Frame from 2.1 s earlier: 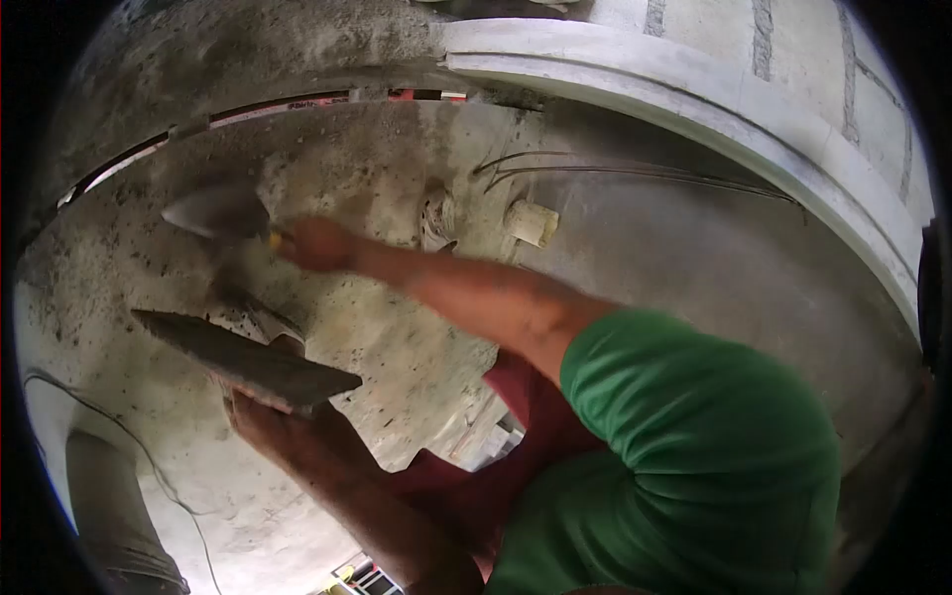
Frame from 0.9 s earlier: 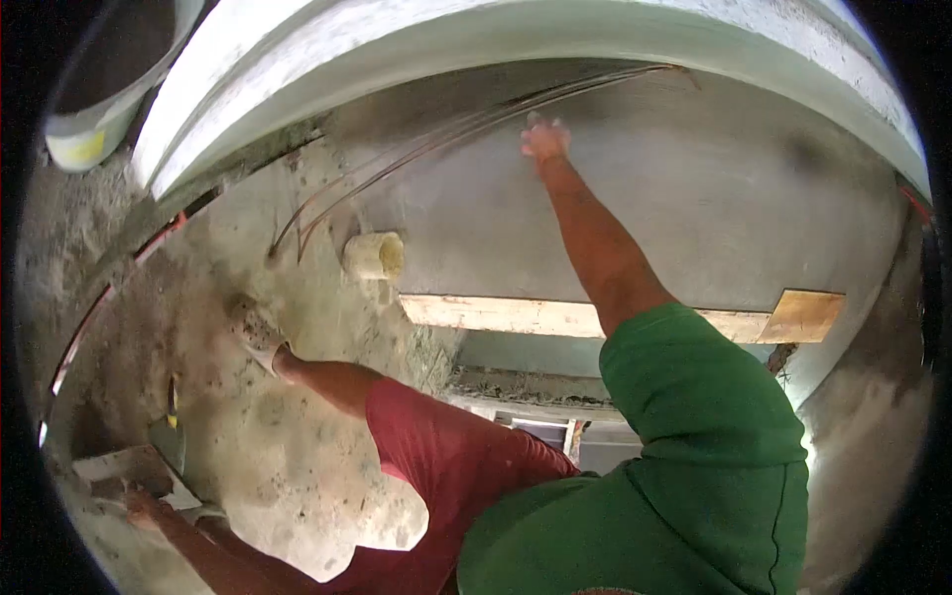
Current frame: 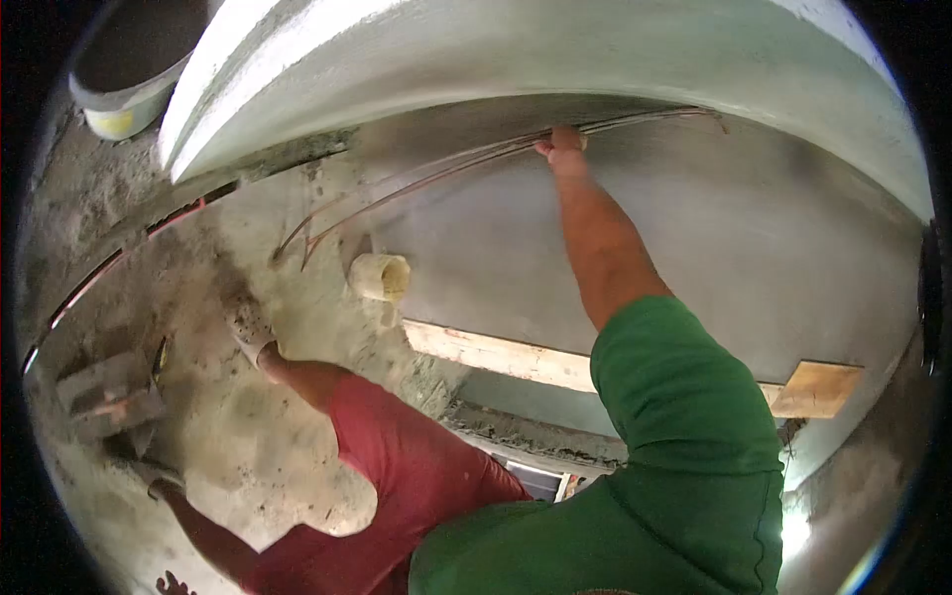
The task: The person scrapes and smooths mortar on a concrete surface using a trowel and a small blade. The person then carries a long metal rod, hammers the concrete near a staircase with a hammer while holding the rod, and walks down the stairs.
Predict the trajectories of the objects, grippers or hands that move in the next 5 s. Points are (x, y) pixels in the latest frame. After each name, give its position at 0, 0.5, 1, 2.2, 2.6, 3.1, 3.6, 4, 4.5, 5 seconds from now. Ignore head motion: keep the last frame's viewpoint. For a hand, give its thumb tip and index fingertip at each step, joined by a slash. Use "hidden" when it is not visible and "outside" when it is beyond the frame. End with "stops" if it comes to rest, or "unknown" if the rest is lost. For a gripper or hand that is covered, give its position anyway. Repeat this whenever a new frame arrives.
long metal rod with hooked end: (498, 152) (501, 169) (520, 154) (558, 161) (597, 206) (105, 408) (113, 468) (115, 384) (95, 358) (84, 343)
left hand: (162, 571)/(157, 565) outside outside outside unknown
right hand: (541, 142)/(550, 128) (573, 140)/(566, 148) (608, 139)/(599, 135) (615, 157)/(601, 156) (675, 220)/(650, 214) unknown

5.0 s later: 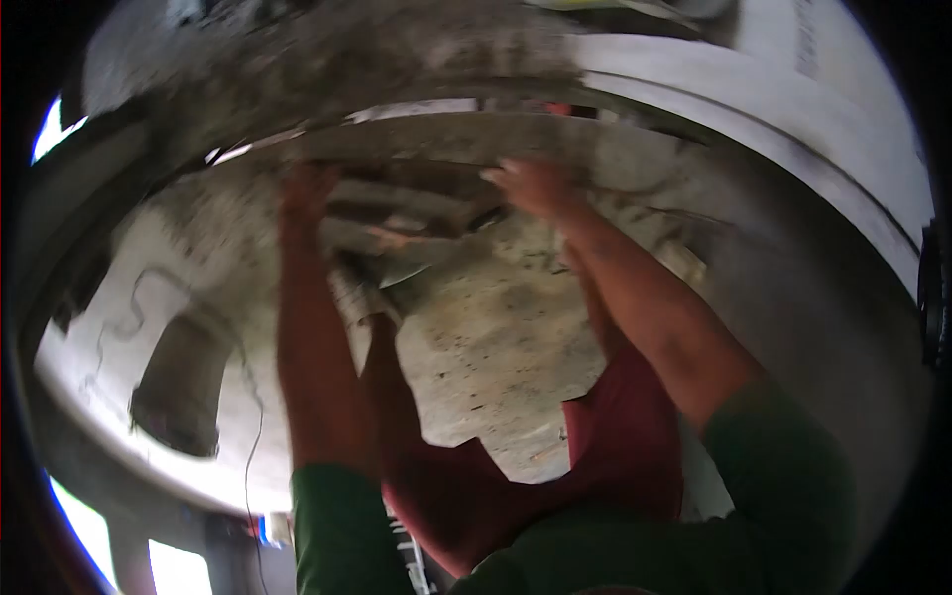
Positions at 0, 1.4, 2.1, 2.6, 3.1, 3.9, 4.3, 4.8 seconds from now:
long metal rod with hooked end: (402, 162) (416, 115) (404, 104) stops
left hand: (289, 164)/(306, 154) (457, 273)/(439, 265) (456, 265)/(440, 256) (445, 268)/(432, 256) (390, 404)/(364, 382) (314, 520)/(304, 515) (508, 549)/(491, 546) (488, 556)/(462, 546)
right hand: (490, 174)/(509, 173) (488, 123)/(502, 118) (492, 125)/(498, 112) (589, 207)/(590, 208) (666, 398)/(678, 365) (830, 402)/(821, 395) (769, 373)/(765, 374) unknown

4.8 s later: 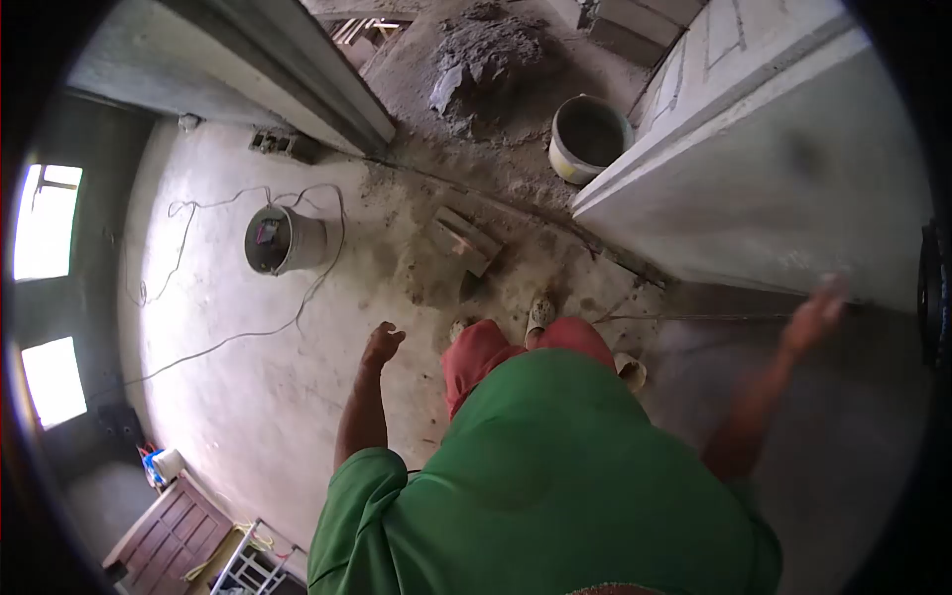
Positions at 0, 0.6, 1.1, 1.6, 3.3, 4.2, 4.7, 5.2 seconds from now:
left hand: (403, 334)/(393, 327) (366, 431)/(360, 427) (352, 380)/(346, 372) (357, 409)/(352, 405) unknown

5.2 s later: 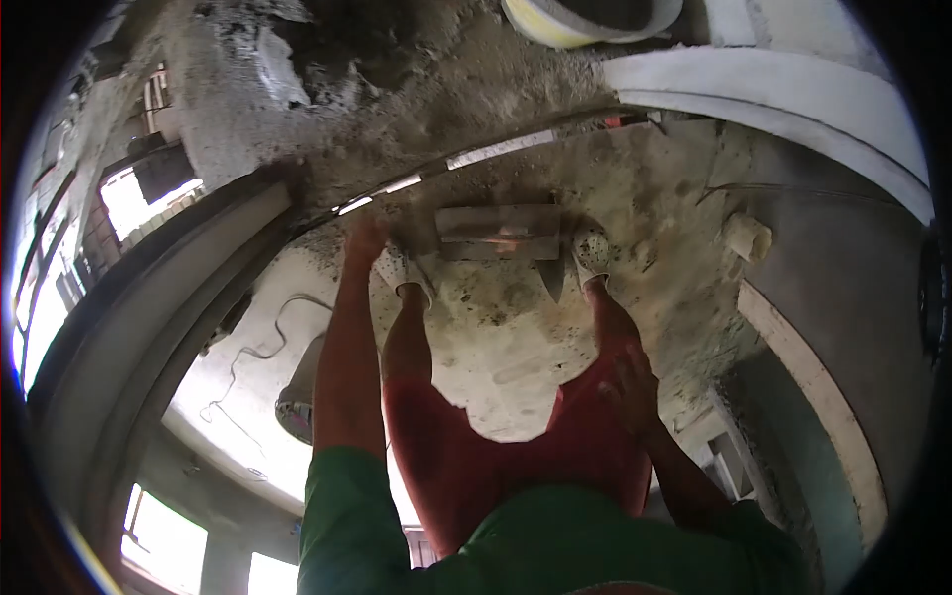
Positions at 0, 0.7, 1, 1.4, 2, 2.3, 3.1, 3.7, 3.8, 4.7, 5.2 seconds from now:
long metal rod with hooked end: (439, 164) (486, 138) (491, 142) (477, 194) (576, 462) (663, 585) (682, 588) (657, 560) (658, 563) (686, 540) (706, 515)
left hand: (383, 221)/(375, 217) (406, 181)/(397, 170) (400, 179)/(398, 171) (440, 223)/(429, 221) (451, 503)/(437, 496) (507, 587)/(486, 576) (636, 583)/(626, 563) (651, 567)/(642, 564) (653, 570)/(645, 566) (681, 549)/(677, 546) (706, 518)/(702, 516)
right hand: (607, 385)/(624, 356) (609, 365)/(624, 345) (608, 368)/(622, 347) (617, 374)/(629, 352) (795, 304)/(779, 295) (857, 446)/(853, 454) (751, 567)/(752, 560) (635, 570)/(625, 562) (597, 561)/(593, 554) (588, 551)/(585, 547) (614, 538)/(610, 537)

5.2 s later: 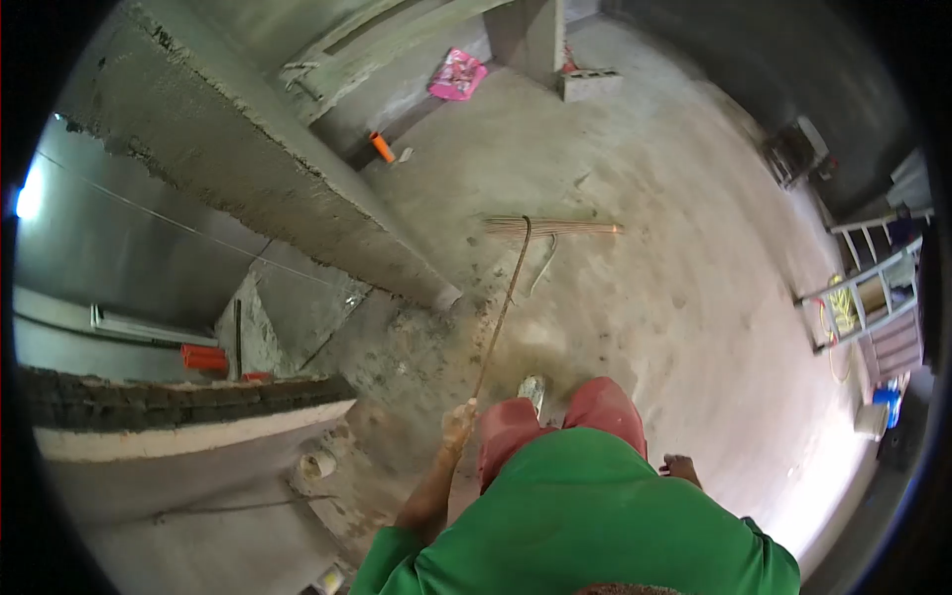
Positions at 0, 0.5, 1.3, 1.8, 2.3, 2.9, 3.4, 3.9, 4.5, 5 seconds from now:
long metal rod with hooked end: (479, 384) (537, 362) (544, 314) (638, 205) (658, 160) (634, 165) (628, 197) (632, 301) (616, 428) (585, 550)
claw hammer: hidden hidden hidden (308, 62) (308, 62) (308, 62) (313, 60) (440, 94) (514, 260) (439, 378)
left hand: (473, 403)/(473, 419) (536, 378)/(546, 392) (525, 283)/(531, 291) (590, 191)/(605, 202) (628, 167)/(639, 168) (629, 161)/(636, 159) (625, 194)/(632, 189) (632, 302)/(636, 293) (622, 427)/(629, 412) (585, 548)/(593, 543)
right hand: (663, 456)/(661, 461) (667, 194)/(664, 200) (431, 83)/(432, 93) (322, 80)/(325, 96) (310, 96)/(314, 106) (302, 78)/(307, 86) (329, 68)/(333, 72) (439, 105)/(430, 99) (532, 260)/(525, 249) (443, 401)/(438, 389)

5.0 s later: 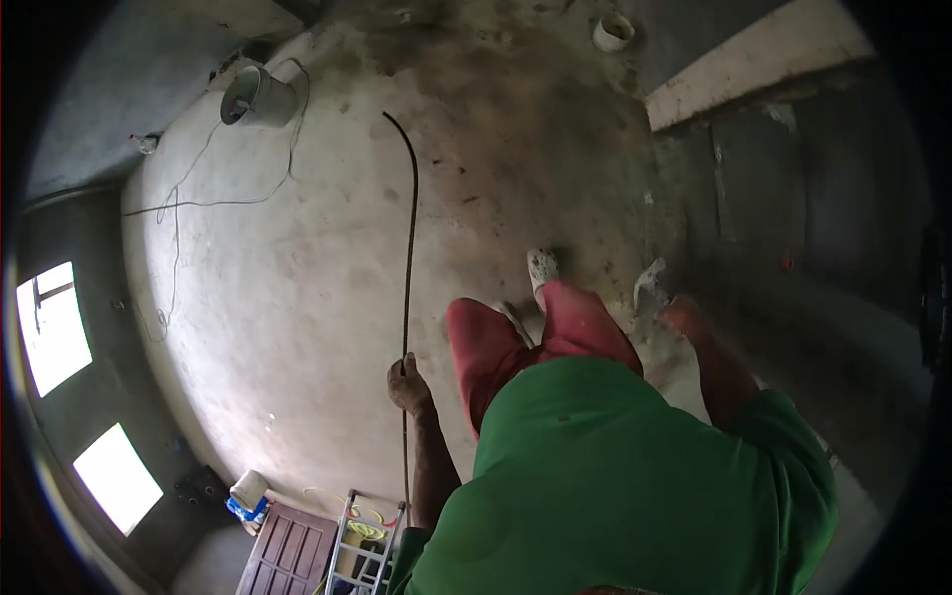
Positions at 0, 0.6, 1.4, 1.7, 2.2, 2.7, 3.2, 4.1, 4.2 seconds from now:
long metal rod with hooked end: (405, 350) (278, 167) (249, 17) outside outside outside outside outside outside
claw hammer: (659, 297) (570, 190) outside outside outside outside outside outside outside
left hand: (410, 356)/(409, 362) (276, 170)/(285, 183) (243, 23)/(248, 28) outside outside outside outside outside outside
right hand: (657, 315)/(667, 319) (537, 178)/(556, 186) outside outside outside outside outside unknown

